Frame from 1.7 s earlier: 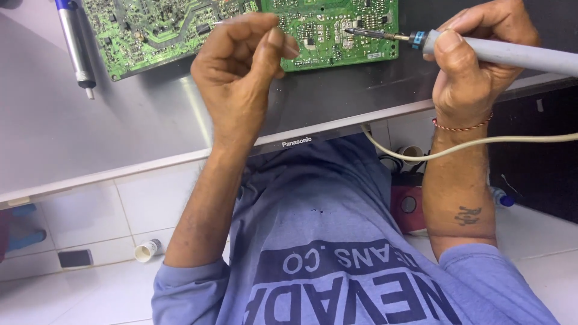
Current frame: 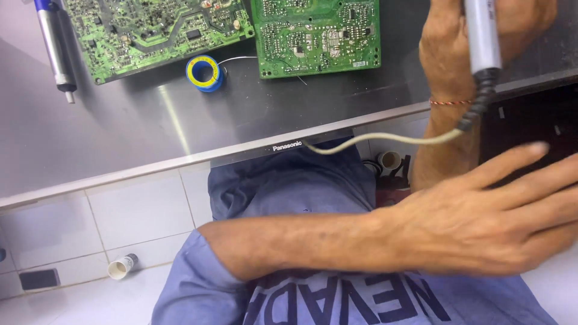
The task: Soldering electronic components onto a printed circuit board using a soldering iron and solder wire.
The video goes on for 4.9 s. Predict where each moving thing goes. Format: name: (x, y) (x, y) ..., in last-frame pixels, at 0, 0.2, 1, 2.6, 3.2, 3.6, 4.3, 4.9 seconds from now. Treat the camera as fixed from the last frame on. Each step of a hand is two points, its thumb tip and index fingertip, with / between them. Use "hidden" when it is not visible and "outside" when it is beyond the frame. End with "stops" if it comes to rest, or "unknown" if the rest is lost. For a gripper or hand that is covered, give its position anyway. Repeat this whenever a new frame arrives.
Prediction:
grey soldering iron: hidden (480, 24) (481, 73) (467, 76) (523, 58) (478, 51) (463, 50) (434, 54)
solder wire from blue spool: (238, 58) (238, 58) (238, 58) (238, 58) (238, 58) (233, 43) (242, 57) (218, 51)
left hand: (549, 217)/(543, 224) (477, 123)/(507, 87) (465, 143)/(431, 112) (438, 173)/(435, 111) (348, 200)/(357, 193) (271, 85)/(259, 58) (295, 66)/(295, 53) (258, 54)/(261, 48)

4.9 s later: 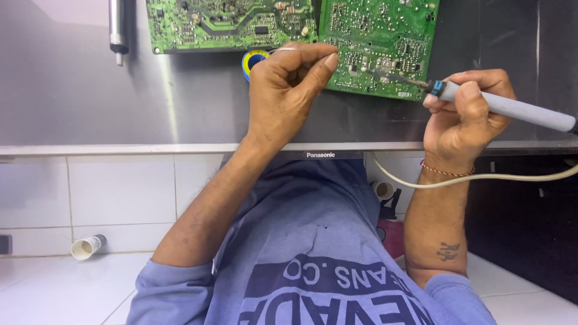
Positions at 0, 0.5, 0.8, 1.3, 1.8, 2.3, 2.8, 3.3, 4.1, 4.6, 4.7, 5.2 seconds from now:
grey soldering iron: (483, 99) (471, 108) (474, 111) (474, 95) (467, 97) (463, 96) stops
right hand: (465, 85)/(459, 86) (446, 88)/(445, 86) (452, 89)/(450, 92) (458, 70)/(459, 88) (443, 72)/(444, 87) (438, 74)/(439, 88) stops

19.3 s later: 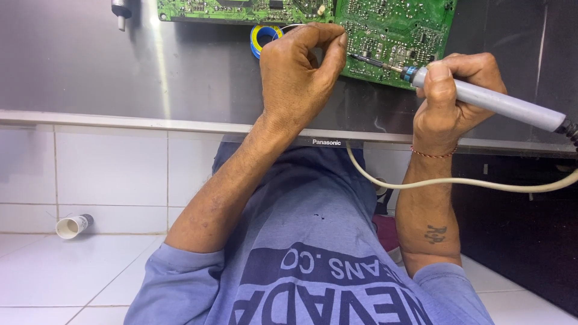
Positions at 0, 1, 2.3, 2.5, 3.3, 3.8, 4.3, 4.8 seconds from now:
grey soldering iron: (463, 90) (493, 77) (438, 37) (433, 35) (437, 34) (438, 35) (441, 34) (443, 34)
left hand: (341, 37)/(344, 38) (338, 26)/(339, 25) (346, 34)/(350, 38) stops
right hand: (438, 65)/(441, 76) (479, 55)/(472, 52) (453, 12)/(458, 46) (454, 9)/(458, 37) (444, 8)/(451, 38) (442, 10)/(445, 36) stops

